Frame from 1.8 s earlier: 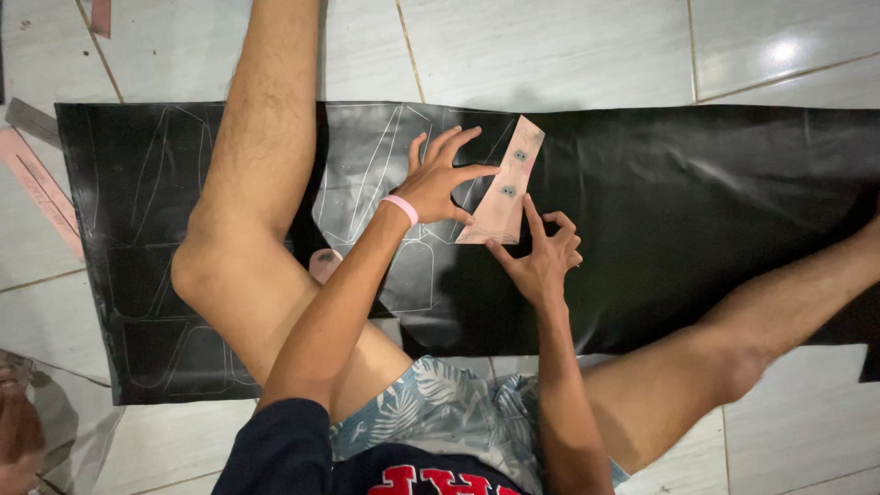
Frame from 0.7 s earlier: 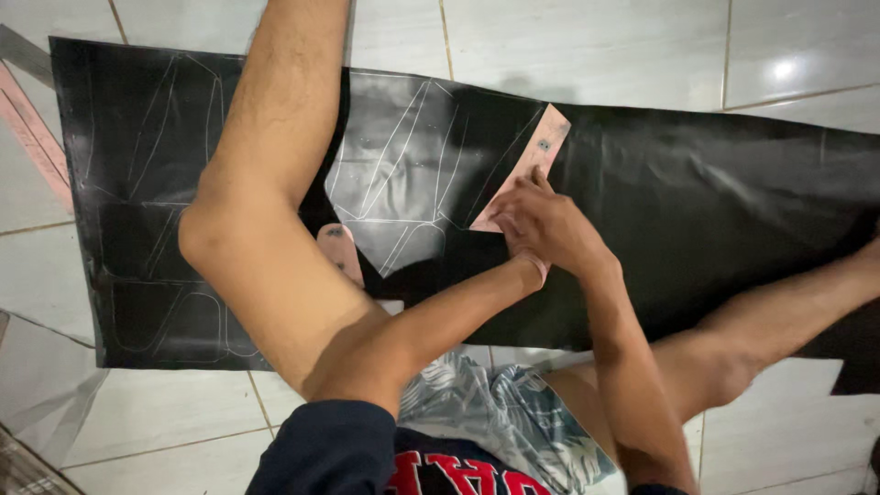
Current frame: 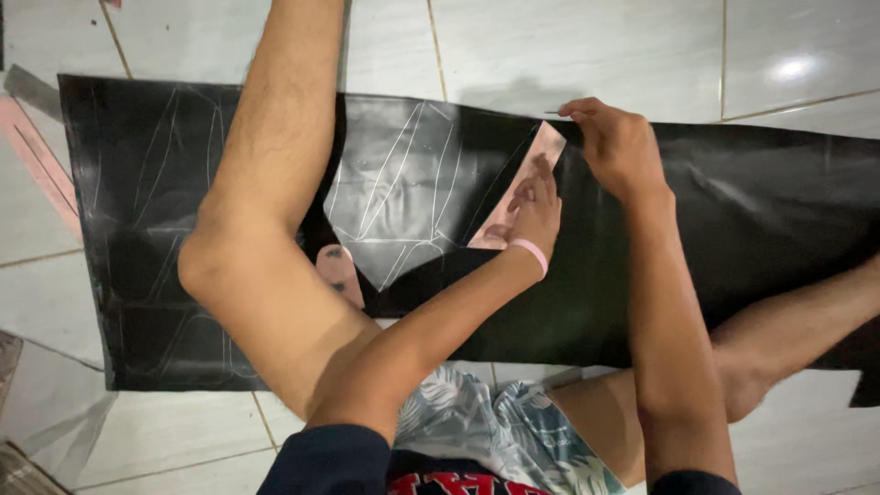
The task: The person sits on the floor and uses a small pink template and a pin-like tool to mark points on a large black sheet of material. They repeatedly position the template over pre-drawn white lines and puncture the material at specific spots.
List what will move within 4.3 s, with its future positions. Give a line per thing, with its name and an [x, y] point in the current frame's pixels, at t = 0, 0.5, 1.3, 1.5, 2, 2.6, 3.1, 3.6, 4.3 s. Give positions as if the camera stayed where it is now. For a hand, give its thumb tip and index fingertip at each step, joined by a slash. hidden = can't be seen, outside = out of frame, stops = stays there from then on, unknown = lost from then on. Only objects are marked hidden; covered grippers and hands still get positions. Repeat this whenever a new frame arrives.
pink tapered paper template: [521, 190] [532, 181] [529, 190] [529, 193] [530, 192] [533, 193] [531, 190] [533, 191] [571, 186]
thin pin-like marking tool: [555, 113] [579, 118] [567, 187] [564, 203] [558, 239] [544, 200] [559, 159] [563, 162] hidden
left hand: [484, 225]/[535, 182] [523, 216]/[536, 184] [525, 196]/[537, 180] [524, 194]/[536, 184] [523, 197]/[533, 188] [506, 210]/[516, 208] [511, 213]/[529, 206] [518, 214]/[545, 205] [579, 180]/[553, 146]
right hand: [590, 122]/[572, 112] [608, 141]/[594, 120] [566, 246]/[553, 226] [535, 279]/[523, 267] [586, 251]/[574, 242] [567, 204]/[555, 200] [593, 161]/[580, 161] [592, 154]/[579, 156] [608, 244]/[637, 217]

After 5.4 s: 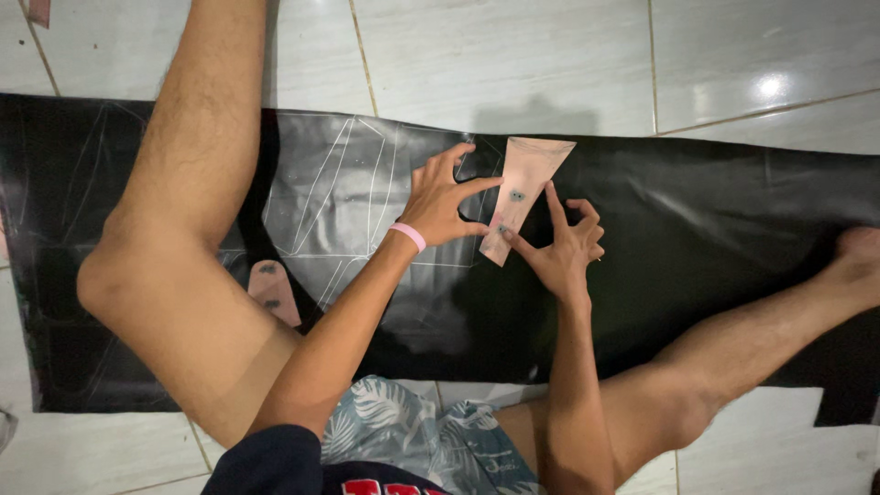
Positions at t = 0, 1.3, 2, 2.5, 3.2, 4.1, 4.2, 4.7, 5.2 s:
pink tapered paper template: [520, 193] [521, 189] [522, 182] [524, 189] [522, 192] [520, 194] [516, 189] [587, 240] [570, 216]
thin pin-like marking tool: hidden hidden [586, 139] [507, 268] [517, 231] [571, 226] [604, 257] hidden hidden
left hand: [488, 237]/[501, 184] [499, 243]/[528, 224] [522, 217]/[530, 193] [494, 217]/[527, 181] [494, 204]/[528, 164] [484, 245]/[531, 214] [486, 237]/[518, 209] [583, 222]/[571, 194] [529, 247]/[560, 198]
right hand: [503, 240]/[549, 190] [524, 207]/[521, 202] [616, 139]/[607, 140] [531, 292]/[515, 275] [542, 236]/[532, 233] [609, 240]/[597, 231] [641, 275]/[624, 263] [566, 288]/[607, 253] [550, 272]/[588, 228]

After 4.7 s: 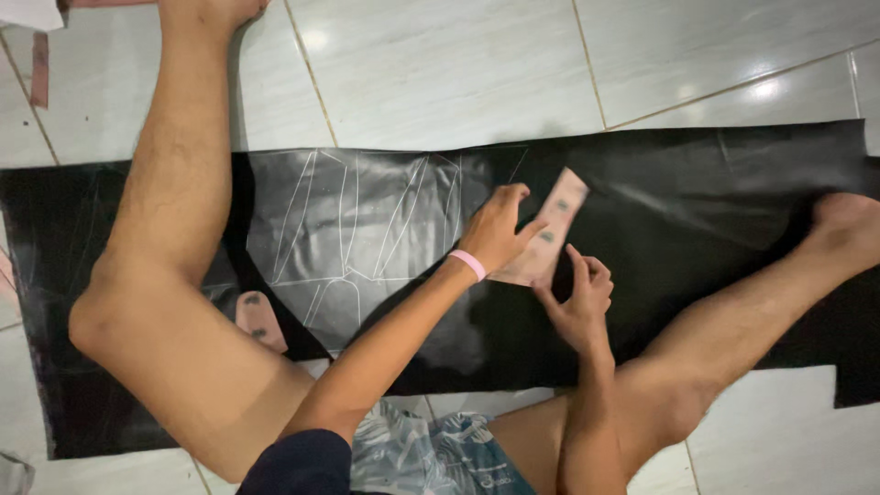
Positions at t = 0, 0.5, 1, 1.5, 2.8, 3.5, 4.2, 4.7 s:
pink tapered paper template: [546, 237] [527, 216] [525, 215] [525, 214] [524, 205] [529, 211] stops
thin pin-like marking tool: hidden hidden hidden hidden [547, 137] [545, 176] [542, 216] [542, 210]
left hand: [538, 220]/[523, 194] [491, 250]/[513, 199] [490, 250]/[513, 199] [486, 259]/[513, 197] [495, 244]/[541, 210] [519, 221]/[531, 217] [507, 229]/[509, 229] [500, 241]/[497, 234]
right hand: [534, 286]/[569, 248] [517, 273]/[547, 225] [516, 273]/[545, 226] [516, 271]/[545, 227] [585, 154]/[566, 138] [542, 292]/[527, 285] [569, 217]/[559, 212] [569, 208]/[558, 202]

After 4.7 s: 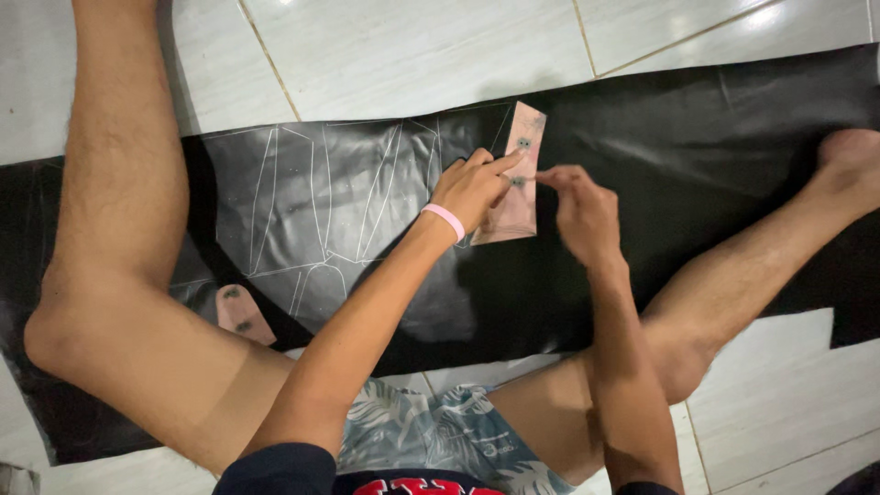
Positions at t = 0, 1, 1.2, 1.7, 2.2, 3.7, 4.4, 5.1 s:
pink tapered paper template: [514, 182] [512, 146] [607, 200] [492, 261] [429, 305] [424, 309] [576, 156] [576, 145]
thin pin-like marking tool: [531, 179] hidden hidden hidden [515, 346] [509, 352] [662, 220] [665, 204]
left hand: [488, 214]/[484, 207] [518, 163]/[484, 149] [591, 228]/[567, 169] [403, 287]/[387, 250] [407, 340]/[399, 277] [403, 349]/[398, 286] [538, 190]/[534, 139] [551, 200]/[555, 148]
right hand: [560, 175]/[548, 169] [654, 194]/[646, 192] [587, 235]/[634, 194] [472, 318]/[517, 269] [435, 345]/[456, 295] [423, 358]/[450, 302] [566, 217]/[603, 157] [564, 207]/[601, 147]

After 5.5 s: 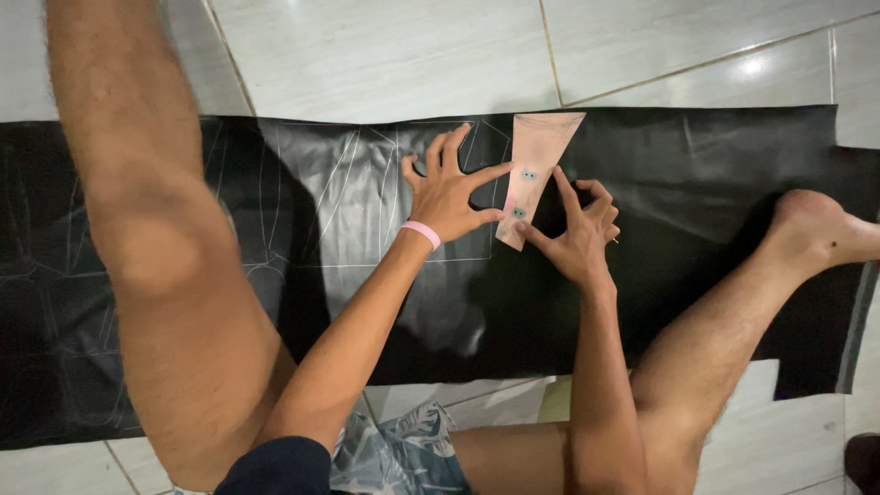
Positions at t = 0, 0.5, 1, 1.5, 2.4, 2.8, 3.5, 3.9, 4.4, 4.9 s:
pink tapered paper template: [532, 172] [532, 171] [533, 170] [530, 168] [532, 169] [534, 171] [534, 170] [533, 171] [534, 169] [475, 182]
thin pin-like marking tool: [615, 241] [616, 241] hidden hidden hidden [509, 243] [529, 211] [533, 213] [547, 168] [787, 343]
left hand: [503, 224]/[509, 173] [507, 224]/[512, 170] [532, 219]/[541, 190] [503, 225]/[537, 184] [516, 193]/[534, 166] [507, 207]/[539, 153] [507, 200]/[536, 148] [507, 192]/[534, 147] [507, 206]/[535, 148] [496, 214]/[513, 160]
right hand: [517, 232]/[558, 176] [518, 233]/[558, 175] [579, 180]/[574, 167] [537, 204]/[521, 194] [596, 165]/[581, 150] [538, 263]/[523, 249] [558, 221]/[547, 212] [563, 214]/[551, 211] [580, 169]/[567, 168] outside

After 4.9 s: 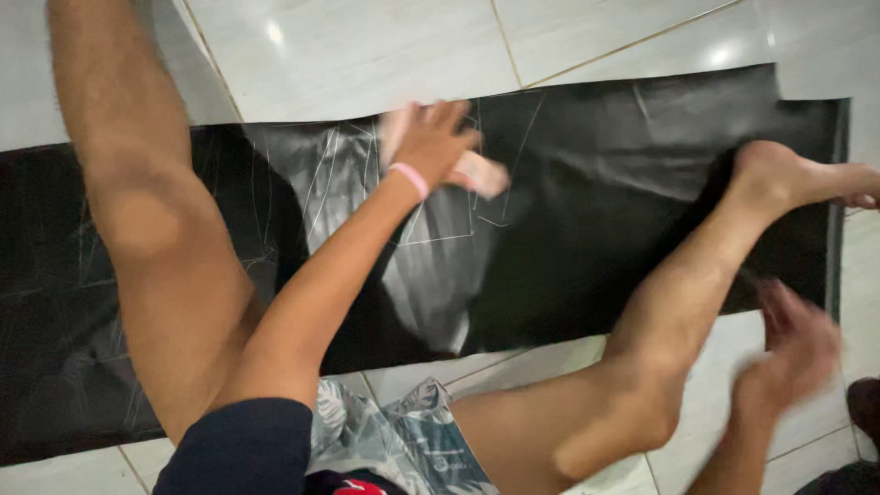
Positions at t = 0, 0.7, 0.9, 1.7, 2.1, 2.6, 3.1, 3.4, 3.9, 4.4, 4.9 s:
pink tapered paper template: [443, 154] [558, 248] [558, 248] [564, 219] [564, 140] [566, 116] [566, 113] [562, 117] [543, 153] [548, 144] [552, 132]
thin pin-like marking tool: [752, 281] hidden hidden hidden hidden hidden hidden hidden hidden hidden [582, 84]
left hand: [469, 188]/[479, 136] [521, 322]/[516, 273] [535, 292]/[514, 243] [495, 205]/[493, 196] [518, 179]/[535, 129] [519, 189]/[542, 132] [519, 189]/[540, 133] [520, 197]/[539, 128] [554, 236]/[559, 217] [521, 210]/[550, 196] [570, 167]/[557, 148]
right hand: [846, 202]/[862, 213] [581, 474]/[585, 437] [758, 457]/[755, 412] [548, 267]/[593, 226] [545, 214]/[579, 160] [534, 210]/[571, 155] [536, 211]/[571, 157] [537, 213]/[571, 158] [547, 193]/[522, 183] [568, 146]/[555, 143] [605, 83]/[596, 82]

